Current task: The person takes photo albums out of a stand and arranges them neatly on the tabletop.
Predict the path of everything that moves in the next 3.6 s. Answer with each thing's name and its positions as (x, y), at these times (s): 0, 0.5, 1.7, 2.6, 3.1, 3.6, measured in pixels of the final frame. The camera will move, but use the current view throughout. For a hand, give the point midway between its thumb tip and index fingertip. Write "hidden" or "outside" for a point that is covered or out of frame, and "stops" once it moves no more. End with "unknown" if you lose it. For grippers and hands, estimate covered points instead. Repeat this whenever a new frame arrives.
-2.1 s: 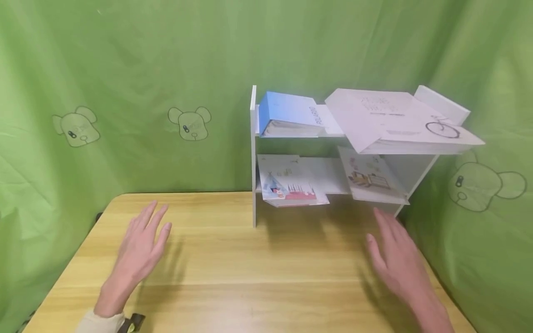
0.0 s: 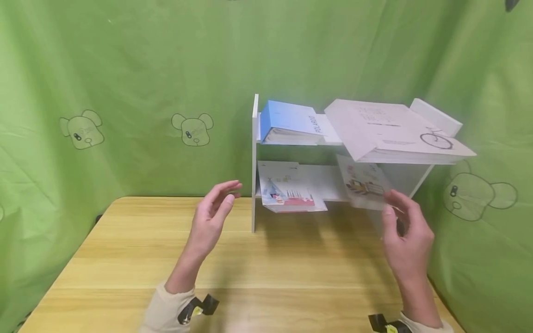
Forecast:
left hand: (250, 189) (265, 183) (329, 182) (362, 158) (368, 152) (369, 150)
right hand: (400, 198) (411, 196) (448, 190) (478, 166) (479, 158) unknown

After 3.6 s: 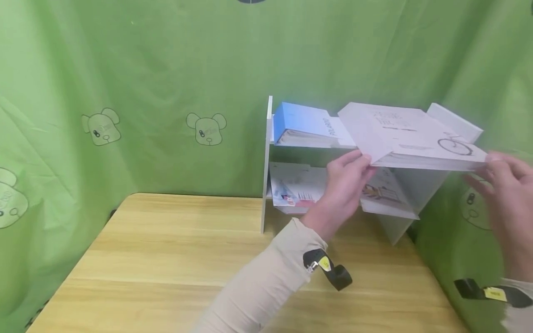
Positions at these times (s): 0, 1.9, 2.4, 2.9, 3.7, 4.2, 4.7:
large pale album with bicycle: (411, 136) (403, 155) (400, 183) (393, 211) (359, 252) (337, 266) (327, 277)
left hand: (384, 154) (369, 189) (364, 193) (354, 210) (324, 244) (303, 255) (297, 268)

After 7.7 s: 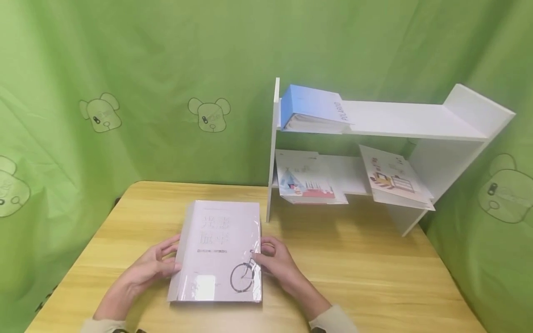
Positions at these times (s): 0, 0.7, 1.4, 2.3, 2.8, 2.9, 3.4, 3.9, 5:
large pale album with bicycle: (220, 251) (205, 235) (191, 218) (175, 218) stops
left hand: (196, 249) (187, 234) (173, 219) (159, 219) (159, 218) (160, 218) (160, 218) (162, 215) (172, 199)
right hand: (267, 248) (253, 233) (234, 220) (217, 219) (217, 218) (217, 218) (219, 217) (220, 221) (233, 218)

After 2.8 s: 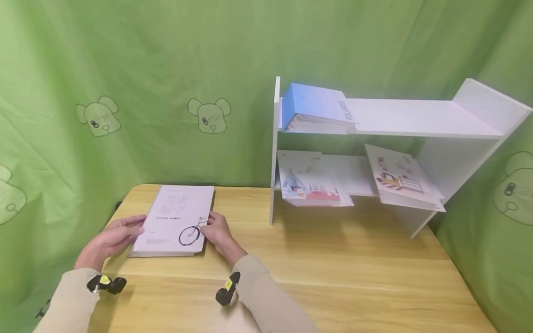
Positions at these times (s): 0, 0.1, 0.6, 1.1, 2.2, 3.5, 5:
left hand: (160, 222) (161, 222) (161, 222) (163, 219) (172, 203) (201, 190) (268, 169)
right hand: (219, 221) (219, 221) (221, 220) (222, 224) (235, 222) (282, 202) (362, 173)

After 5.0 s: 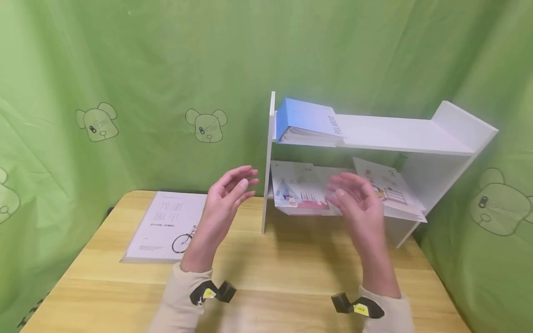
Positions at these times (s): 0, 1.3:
left hand: (262, 176) (282, 144)
right hand: (350, 183) (363, 145)

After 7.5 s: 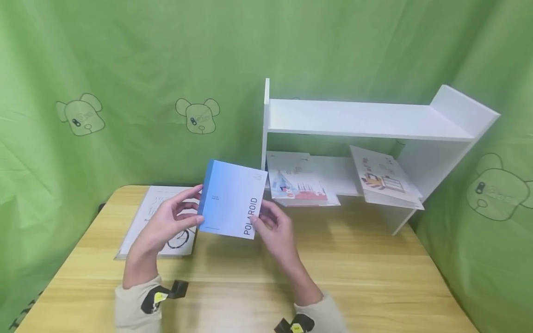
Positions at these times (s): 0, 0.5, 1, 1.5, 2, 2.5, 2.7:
blue Polaroid album: (232, 199) (228, 202) (227, 204) (227, 207) stops
left hand: (218, 201) (216, 204) (218, 207) (222, 211) stops
right hand: (267, 209) (261, 210) (260, 213) (260, 217) stops

